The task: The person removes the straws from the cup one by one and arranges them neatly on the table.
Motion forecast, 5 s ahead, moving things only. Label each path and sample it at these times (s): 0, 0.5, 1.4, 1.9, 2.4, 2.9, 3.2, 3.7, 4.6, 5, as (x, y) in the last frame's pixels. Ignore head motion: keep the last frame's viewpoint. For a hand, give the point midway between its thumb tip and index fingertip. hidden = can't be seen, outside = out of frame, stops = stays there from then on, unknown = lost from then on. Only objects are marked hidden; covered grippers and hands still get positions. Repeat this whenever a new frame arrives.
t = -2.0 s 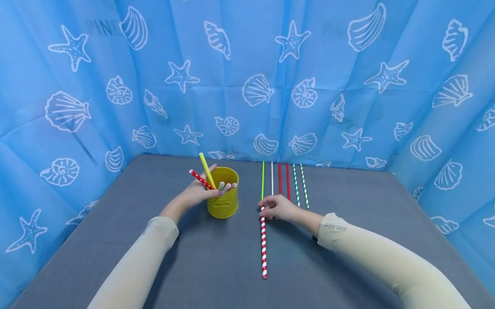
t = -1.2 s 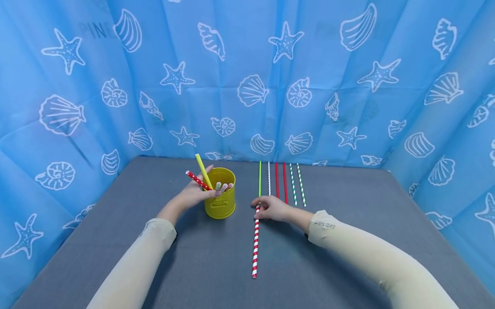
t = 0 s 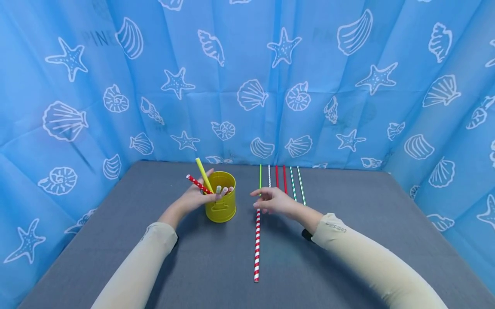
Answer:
red straw with white pattern: (224, 191) (224, 191) (222, 191) (230, 186) (243, 175) (274, 172) (273, 197) (273, 226) (271, 246) (271, 248)
right hand: (257, 201) (242, 184) (231, 191) (239, 181) (265, 156) (288, 146) (282, 163) (276, 191) (270, 215) (269, 217)

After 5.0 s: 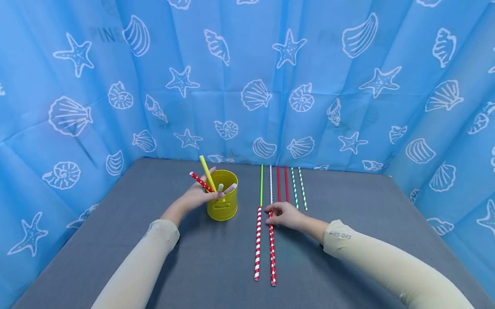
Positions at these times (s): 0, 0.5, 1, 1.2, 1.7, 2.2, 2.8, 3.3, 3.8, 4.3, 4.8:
right hand: (271, 217) (274, 223) (271, 223) (271, 223) (272, 223) (271, 223) (276, 208) (261, 185) (238, 187) (233, 191) (229, 191)

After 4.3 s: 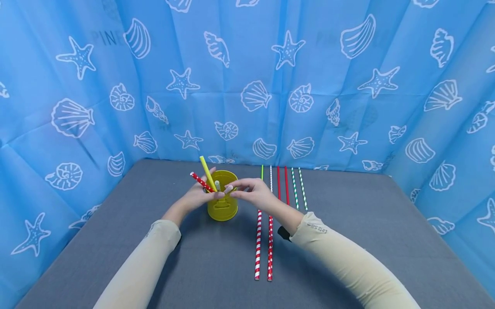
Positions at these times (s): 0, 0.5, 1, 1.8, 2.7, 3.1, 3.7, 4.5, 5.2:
pale pink straw: (228, 190) (227, 189) (239, 182) (295, 188) (287, 238) (285, 245) (281, 246) stops
right hand: (233, 191) (229, 191) (250, 173) (298, 161) (286, 206) (282, 214) (283, 216) (284, 221) (262, 178)

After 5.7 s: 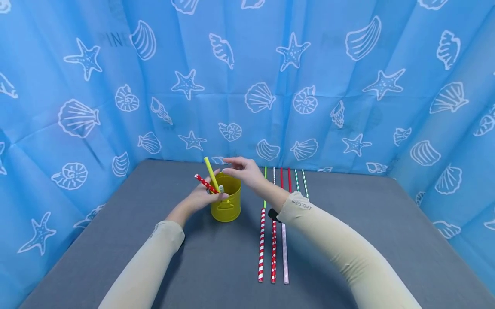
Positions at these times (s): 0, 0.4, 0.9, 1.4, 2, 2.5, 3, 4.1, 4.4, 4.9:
yellow straw: (213, 179) (214, 179) (218, 179) (227, 178) (234, 168) (260, 152) (281, 158) (297, 212) (298, 227) (295, 241)
right hand: (228, 166) (211, 164) (217, 165) (230, 161) (250, 141) (282, 126) (301, 129) (302, 178) (300, 192) (296, 206)

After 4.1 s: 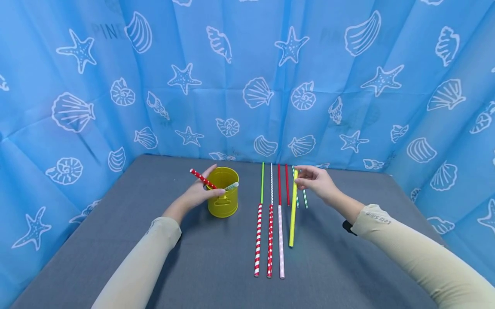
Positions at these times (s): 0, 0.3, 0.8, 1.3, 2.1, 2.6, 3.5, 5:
yellow straw: (294, 209) (295, 223) (292, 237) (292, 239) (286, 241) (289, 241) stops
right hand: (300, 174) (297, 188) (293, 203) (291, 206) (288, 214) (288, 218) (291, 220) (268, 184)

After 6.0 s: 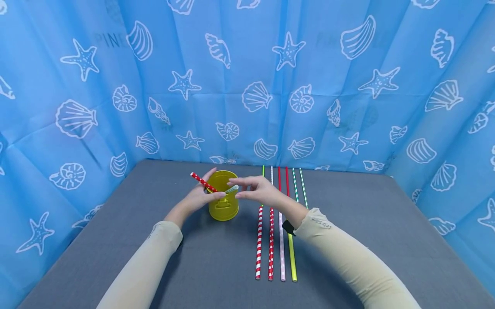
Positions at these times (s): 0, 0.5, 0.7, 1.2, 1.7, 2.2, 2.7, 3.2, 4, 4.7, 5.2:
green and white striped straw: (230, 190) (233, 189) (236, 186) (251, 176) (287, 173) (305, 185) (302, 215) (303, 239) (304, 248) stops
right hand: (237, 189) (237, 189) (244, 183) (268, 161) (304, 140) (313, 150) (305, 180) (302, 205) (300, 217) stops

